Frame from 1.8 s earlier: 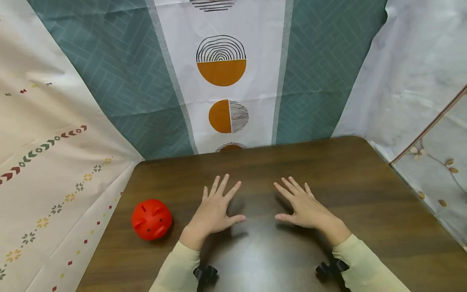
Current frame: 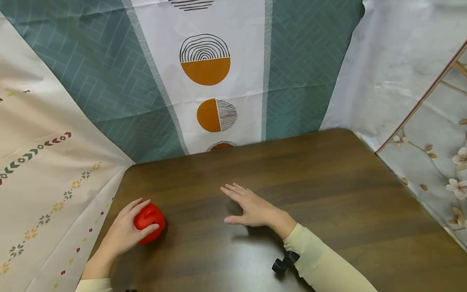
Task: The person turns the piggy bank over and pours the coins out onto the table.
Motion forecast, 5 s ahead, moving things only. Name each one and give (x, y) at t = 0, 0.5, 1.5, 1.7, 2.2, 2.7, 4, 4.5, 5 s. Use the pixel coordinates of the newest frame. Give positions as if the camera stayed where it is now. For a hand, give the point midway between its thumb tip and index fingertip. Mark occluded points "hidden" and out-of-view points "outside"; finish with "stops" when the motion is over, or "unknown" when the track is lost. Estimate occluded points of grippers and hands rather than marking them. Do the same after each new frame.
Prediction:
red piggy bank: (149, 222) (169, 210) (217, 182) (226, 178) (240, 174) (236, 172) (232, 167) (231, 164) (234, 163)
left hand: (152, 213) (174, 200) (219, 174) (228, 171) (241, 173) (237, 174) (236, 168) (232, 161) (234, 161)
right hand: (220, 204) (212, 203) (224, 178) (230, 172) (244, 170) (242, 174) (245, 166) stops

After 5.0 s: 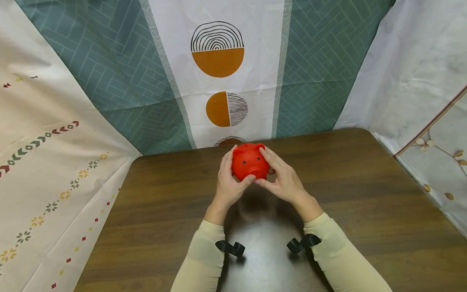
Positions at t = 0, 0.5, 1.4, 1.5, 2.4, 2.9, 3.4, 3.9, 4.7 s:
red piggy bank: (250, 163) (254, 163) (255, 162) (254, 162) (254, 162) (261, 161) (260, 163) (257, 162) (253, 160)
round black stopper: hidden hidden hidden hidden hidden (262, 173) (264, 172) (260, 169) (253, 164)
left hand: (245, 159) (253, 168) (249, 163) (249, 162) (248, 159) (258, 168) (262, 169) (257, 166) (251, 163)
right hand: (255, 165) (257, 163) (259, 162) (258, 162) (262, 160) (269, 156) (269, 154) (265, 159) (262, 161)

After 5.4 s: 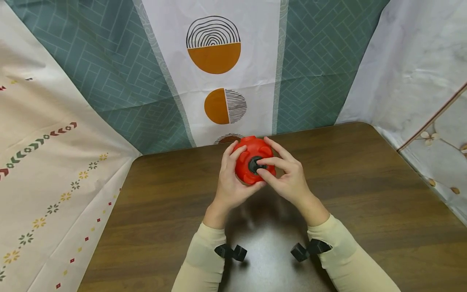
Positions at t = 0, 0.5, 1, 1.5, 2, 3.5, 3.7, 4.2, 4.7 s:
round black stopper: (257, 165) (260, 166) (261, 166) (260, 166) (261, 167) (264, 171) (264, 173) (264, 172) (262, 169)
left hand: (254, 165) (256, 165) (257, 166) (256, 165) (258, 167) (261, 171) (261, 172) (261, 171) (259, 168)

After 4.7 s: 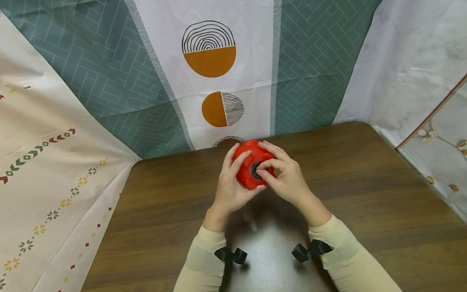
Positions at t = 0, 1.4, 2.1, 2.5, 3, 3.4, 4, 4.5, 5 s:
round black stopper: (259, 170) (257, 170) (278, 168) (303, 172) (322, 177) (331, 176) (336, 181) stops
right hand: (257, 171) (257, 171) (275, 171) (301, 175) (320, 179) (330, 178) (334, 180) stops

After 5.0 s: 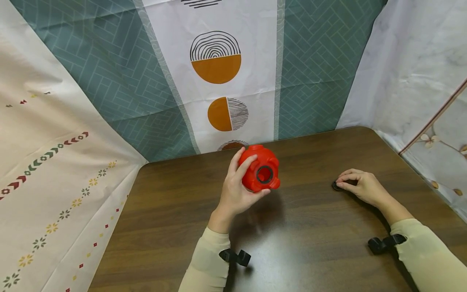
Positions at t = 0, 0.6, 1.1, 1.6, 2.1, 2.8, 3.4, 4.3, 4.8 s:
left hand: (261, 173) (262, 174) (262, 174) (263, 176) (266, 178) (258, 169) (255, 166) (254, 167) (259, 167)
right hand: (337, 185) (314, 171) (281, 164) (271, 162) (269, 164) (270, 164) (265, 170) (265, 167) (267, 163)

